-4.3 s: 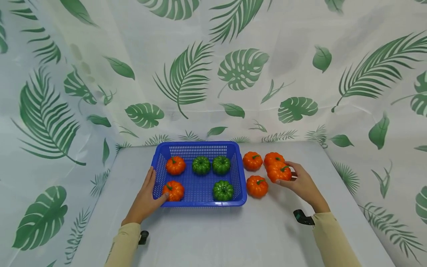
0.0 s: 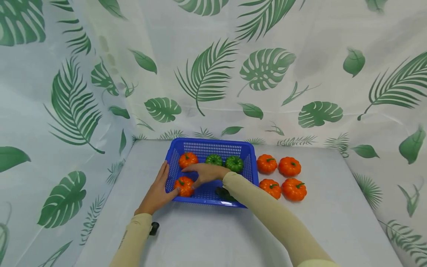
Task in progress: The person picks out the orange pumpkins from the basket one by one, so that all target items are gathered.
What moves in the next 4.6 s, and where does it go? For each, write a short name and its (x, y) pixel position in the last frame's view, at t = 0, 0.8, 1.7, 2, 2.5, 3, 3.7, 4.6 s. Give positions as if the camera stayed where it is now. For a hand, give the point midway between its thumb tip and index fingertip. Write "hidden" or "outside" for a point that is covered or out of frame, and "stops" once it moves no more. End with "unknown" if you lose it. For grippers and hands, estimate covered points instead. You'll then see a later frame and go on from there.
orange pumpkin: (184, 187) (184, 186) (199, 174) (206, 169) (220, 165) (238, 160) (269, 156) (303, 155)
right hand: (193, 180) (190, 185) (206, 171) (213, 167) (227, 162) (243, 157) (275, 154) (309, 154)

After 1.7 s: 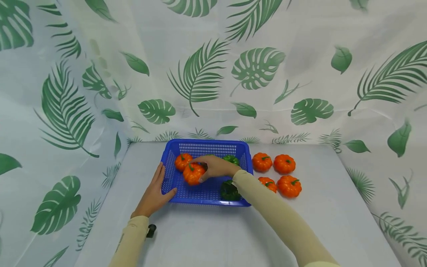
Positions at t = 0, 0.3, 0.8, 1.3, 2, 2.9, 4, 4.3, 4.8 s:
orange pumpkin: (194, 174) (202, 169) (215, 164) (232, 159) (263, 154) (297, 152) (308, 165) stops
right hand: (201, 171) (209, 167) (222, 162) (238, 156) (269, 152) (302, 151) (317, 163) (315, 164) (316, 161)

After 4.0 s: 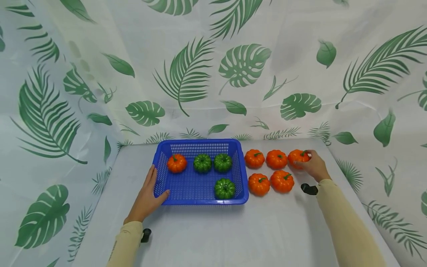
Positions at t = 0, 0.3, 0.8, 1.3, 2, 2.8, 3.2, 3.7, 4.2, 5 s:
right hand: (308, 157) (306, 159) (307, 155) (303, 142) (278, 134) (241, 141) (218, 147) (199, 153) (187, 156) (183, 158)

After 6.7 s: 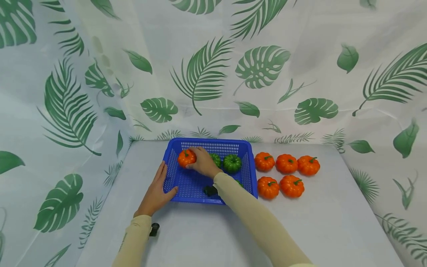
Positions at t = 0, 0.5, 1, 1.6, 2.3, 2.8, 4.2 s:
orange pumpkin: (187, 159) (195, 155) (207, 153) (227, 154) (255, 157) (277, 162) (319, 185)
right hand: (194, 157) (201, 153) (214, 151) (233, 152) (262, 156) (285, 162) (329, 186)

